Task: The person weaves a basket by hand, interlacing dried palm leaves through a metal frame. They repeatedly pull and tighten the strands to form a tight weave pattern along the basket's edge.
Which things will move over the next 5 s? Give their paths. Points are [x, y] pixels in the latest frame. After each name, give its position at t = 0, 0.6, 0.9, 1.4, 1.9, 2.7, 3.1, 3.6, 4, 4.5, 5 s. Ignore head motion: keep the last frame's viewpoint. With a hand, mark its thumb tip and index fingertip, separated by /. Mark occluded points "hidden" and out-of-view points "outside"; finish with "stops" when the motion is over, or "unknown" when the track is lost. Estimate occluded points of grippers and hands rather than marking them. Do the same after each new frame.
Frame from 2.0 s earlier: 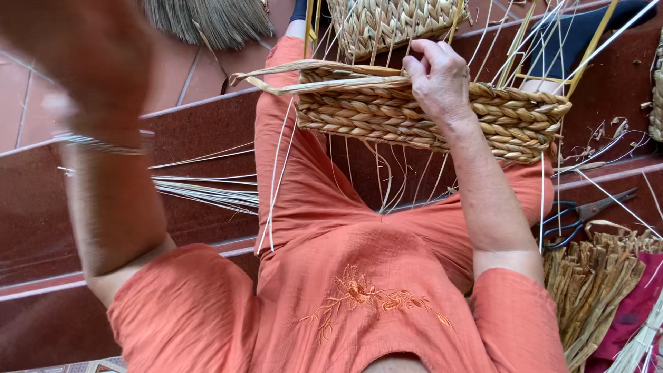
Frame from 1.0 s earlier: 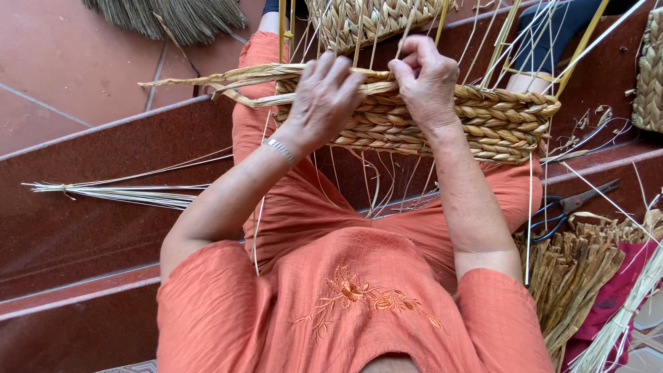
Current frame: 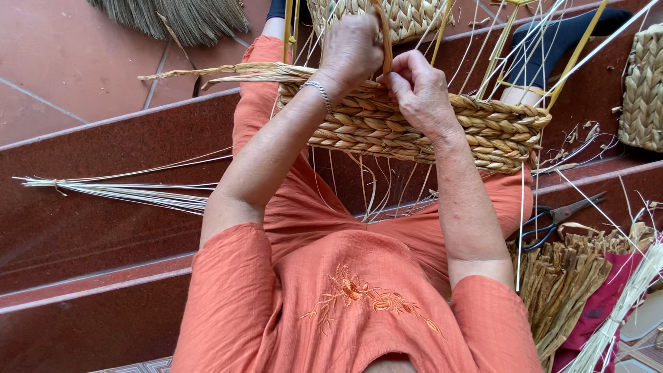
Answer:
dried palm leaf weaving strands: [295, 73] [260, 86] [302, 102] [297, 108] [311, 106] [302, 92] [286, 56] [295, 45] [277, 83] [295, 102] [301, 109]
left hand: [379, 38]/[375, 33] [330, 66]/[326, 42] [307, 100]/[308, 93] [305, 110]/[310, 93] [297, 110]/[297, 96] [300, 96]/[300, 93] [313, 66]/[318, 59] [356, 24]/[353, 32] [332, 74]/[344, 62] [309, 92]/[294, 86] [224, 22]/outside
right hand: [391, 73]/[389, 71] [373, 80]/[374, 85] [375, 62]/[376, 62] [403, 16]/[401, 23] [393, 16]/outside [365, 83]/[360, 75] [366, 74]/[367, 73] [372, 68]/[365, 67] [361, 67]/[359, 68] [362, 61]/[364, 69] [363, 62]/[366, 65]

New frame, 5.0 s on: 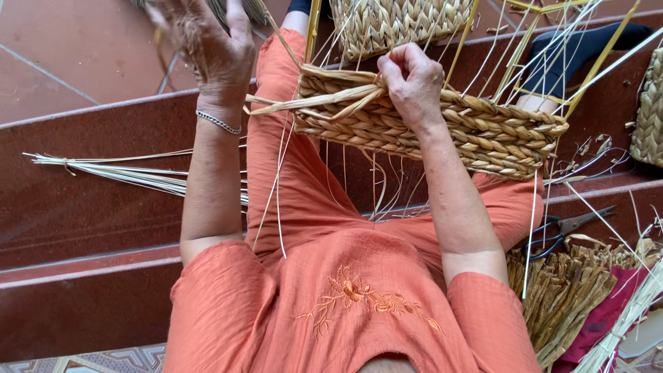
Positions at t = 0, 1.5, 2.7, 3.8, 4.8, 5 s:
dried palm leaf weaving strands: [316, 99] [345, 24] [291, 68] [316, 21] [283, 66] [282, 66]
left hand: outside [359, 33]/[354, 35] [306, 104]/[300, 96] [289, 20]/[314, 43] [318, 94]/[304, 74] [308, 85]/[297, 77]
right hand: [383, 56]/[387, 60] [381, 71]/[375, 67] [354, 56]/[348, 54] [361, 59]/[360, 54] [362, 52]/[368, 40] [344, 60]/[338, 56]

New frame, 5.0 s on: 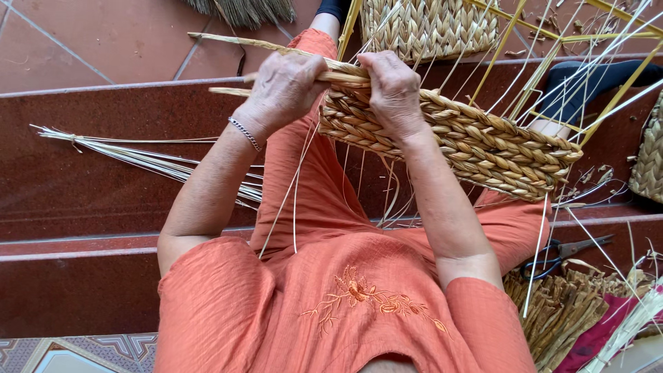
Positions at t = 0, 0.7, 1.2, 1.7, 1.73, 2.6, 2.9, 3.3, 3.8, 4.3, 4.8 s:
dried palm leaf weaving strands: [306, 62] [363, 19] [289, 43] [289, 62] [288, 63] [326, 46] [370, 27] [368, 28] [337, 36] [332, 26] [276, 63]
left hand: [329, 83]/[319, 74] [368, 39]/[357, 40] [325, 61]/[343, 63] [326, 64]/[317, 57] [323, 63]/[315, 55] [334, 88]/[338, 75] [329, 66]/[332, 54] [343, 53]/[330, 55] [312, 37]/[310, 44] [332, 47]/[326, 35] [331, 60]/[332, 46]
right hand: [368, 62]/[362, 57] [377, 72]/[378, 64] [358, 60]/[359, 62] [359, 60]/[369, 43] [360, 60]/[374, 37] [355, 69]/[355, 64] [365, 67]/[366, 66] [365, 65]/[366, 64] [365, 65]/[366, 63] [363, 64]/[365, 47] [335, 77]/[350, 56]

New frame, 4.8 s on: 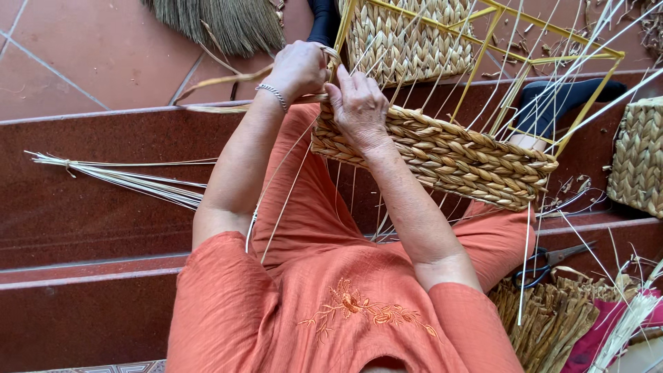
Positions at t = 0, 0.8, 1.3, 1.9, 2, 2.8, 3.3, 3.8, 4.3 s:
partly woven basket on yellow metal frame: [433, 151] [435, 145] [431, 143] [433, 151] [433, 150] [428, 145] [429, 139] [425, 137] [423, 136]
dried palm leaf weaving strands: [269, 75] [306, 90] [301, 85] [296, 80] [292, 73] [326, 84] [351, 79] [340, 78] [334, 78]
left hand: [322, 73]/[323, 60] [303, 61]/[301, 38] [286, 33]/[290, 40] [235, 27]/[250, 40] [209, 22]/[224, 29] [424, 136]/[438, 126] [326, 88]/[318, 90] [331, 77]/[322, 61] [311, 62]/[306, 57]
right hand: [327, 87]/[341, 69] [323, 84]/[333, 83] [379, 93]/[377, 94] [346, 118]/[342, 87] [346, 120]/[342, 87] [375, 97]/[379, 85] [392, 89]/[403, 94] [390, 93]/[397, 96] [394, 87]/[401, 96]

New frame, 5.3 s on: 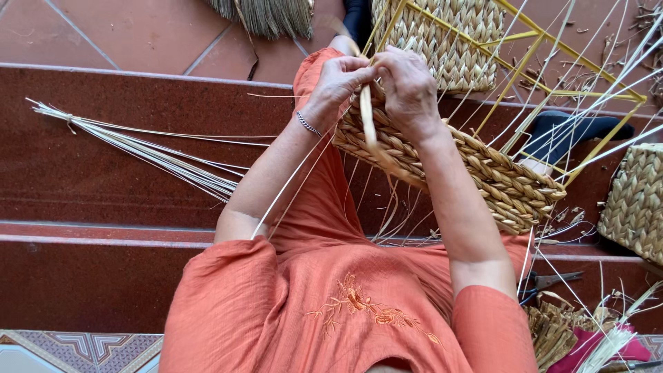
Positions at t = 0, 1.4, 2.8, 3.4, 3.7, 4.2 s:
dried palm leaf weaving strands: [371, 114] [358, 96] [418, 114] [415, 124] [416, 124] [443, 106]
left hand: [373, 69]/[375, 71] [368, 73]/[371, 66] [403, 71]/[392, 68] [391, 49]/[401, 27] [399, 44]/[406, 10] [396, 82]/[408, 77]
right hand: [381, 65]/[382, 66] [412, 98]/[408, 104] [446, 99]/[451, 96] [419, 102]/[425, 107] [407, 112]/[413, 113] [434, 79]/[429, 77]

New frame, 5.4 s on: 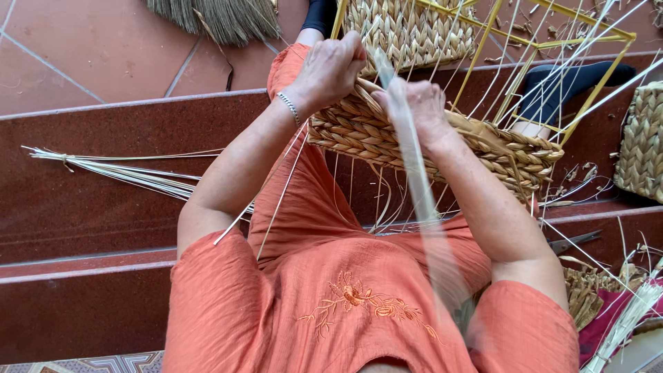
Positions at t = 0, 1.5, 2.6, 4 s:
dried palm leaf weaving strands: [420, 109] [431, 110] [432, 99] [416, 110]
left hand: [361, 59]/[356, 53] [378, 65]/[374, 61] [367, 93]/[379, 83] [384, 69]/[381, 32]
right hand: [378, 92]/[394, 99] [415, 86]/[428, 94] [442, 78]/[448, 86] [412, 109]/[423, 102]

